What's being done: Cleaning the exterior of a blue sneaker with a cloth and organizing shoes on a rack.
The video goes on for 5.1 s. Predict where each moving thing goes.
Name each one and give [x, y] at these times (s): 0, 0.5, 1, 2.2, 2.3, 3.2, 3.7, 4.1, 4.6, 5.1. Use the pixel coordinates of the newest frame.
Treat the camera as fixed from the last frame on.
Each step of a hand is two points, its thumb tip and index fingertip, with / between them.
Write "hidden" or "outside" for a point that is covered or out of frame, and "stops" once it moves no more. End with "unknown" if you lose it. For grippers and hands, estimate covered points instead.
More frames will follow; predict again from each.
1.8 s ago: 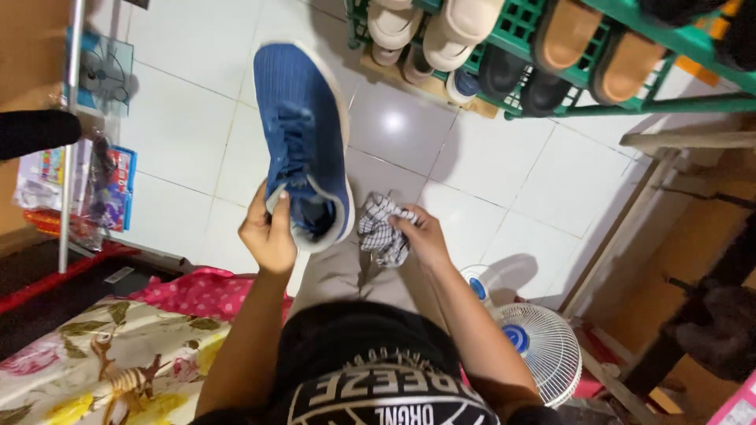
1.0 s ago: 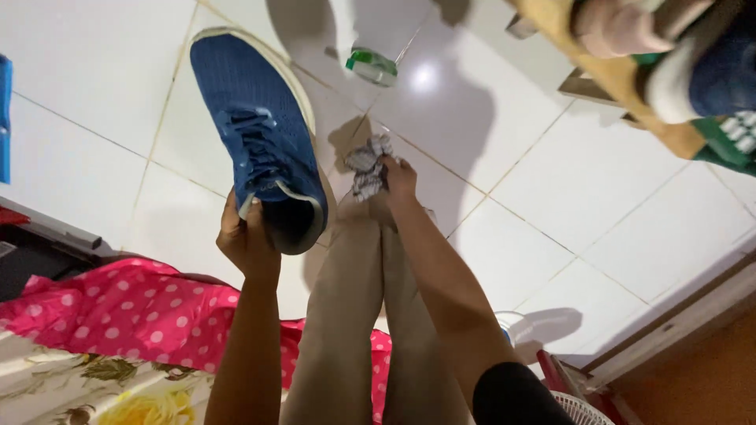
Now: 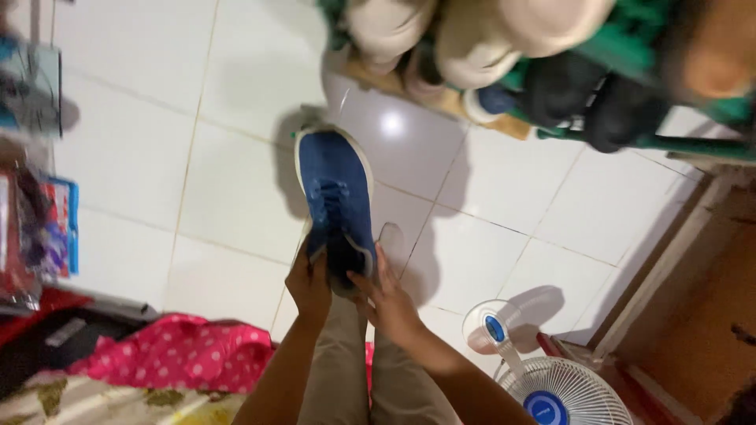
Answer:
blue sneaker: [337, 207] [441, 212] [540, 131] [562, 98] [545, 117] [545, 117] [545, 117] [545, 117] [564, 107] [555, 91]
left hand: [320, 254]/[310, 237] [430, 256]/[422, 231] [500, 127]/[516, 81] [490, 89]/[492, 71] [454, 85]/[462, 70] [382, 65]/[382, 61] [381, 66]/[383, 62] [391, 67]/[392, 57] [463, 81]/[475, 67] [521, 87]/[520, 73]
right hand: [356, 302]/[352, 275] [443, 299]/[446, 279] [529, 184]/[561, 160] [562, 109]/[578, 96] [542, 111]/[557, 100] [432, 92]/[443, 75] [441, 91]/[451, 72] [444, 88]/[455, 70] [555, 102]/[590, 91] [606, 97]/[589, 89]

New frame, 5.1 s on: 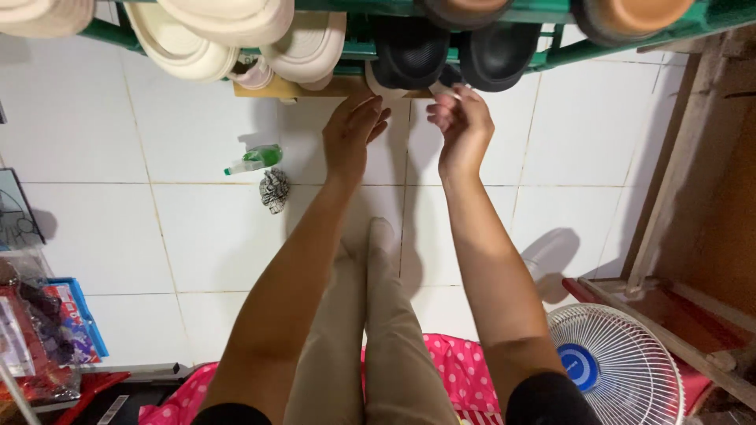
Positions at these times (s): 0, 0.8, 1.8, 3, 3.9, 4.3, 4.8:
left hand: [375, 111]/[373, 93] [371, 87]/[372, 80] [171, 78]/[163, 68] [112, 91]/[99, 63] [275, 181]/[270, 146] [443, 148]/[439, 110] [545, 55]/[500, 18]
right hand: [470, 92]/[457, 84] [480, 88]/[462, 97] [277, 67]/[315, 42] [262, 87]/[317, 51] [431, 119]/[463, 88] [604, 120]/[620, 97] [649, 59]/[666, 38]

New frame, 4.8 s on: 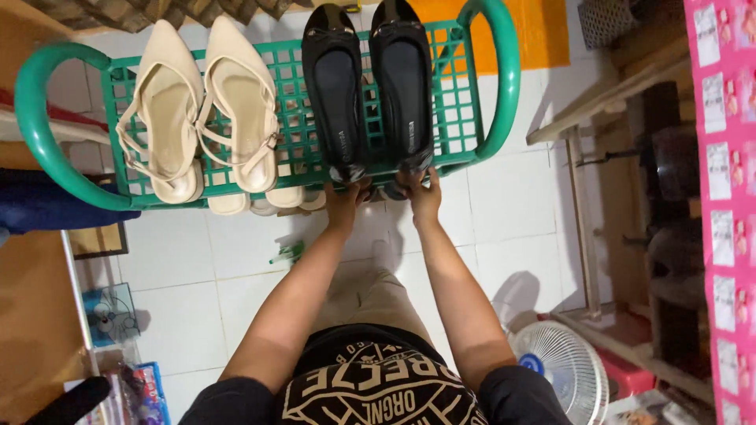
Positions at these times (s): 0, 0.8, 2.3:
left hand: [356, 183]/[339, 172] [333, 266]/[332, 239] [253, 144]/[193, 80]
right hand: [412, 174]/[426, 163] [350, 238]/[350, 228] [273, 149]/[296, 72]

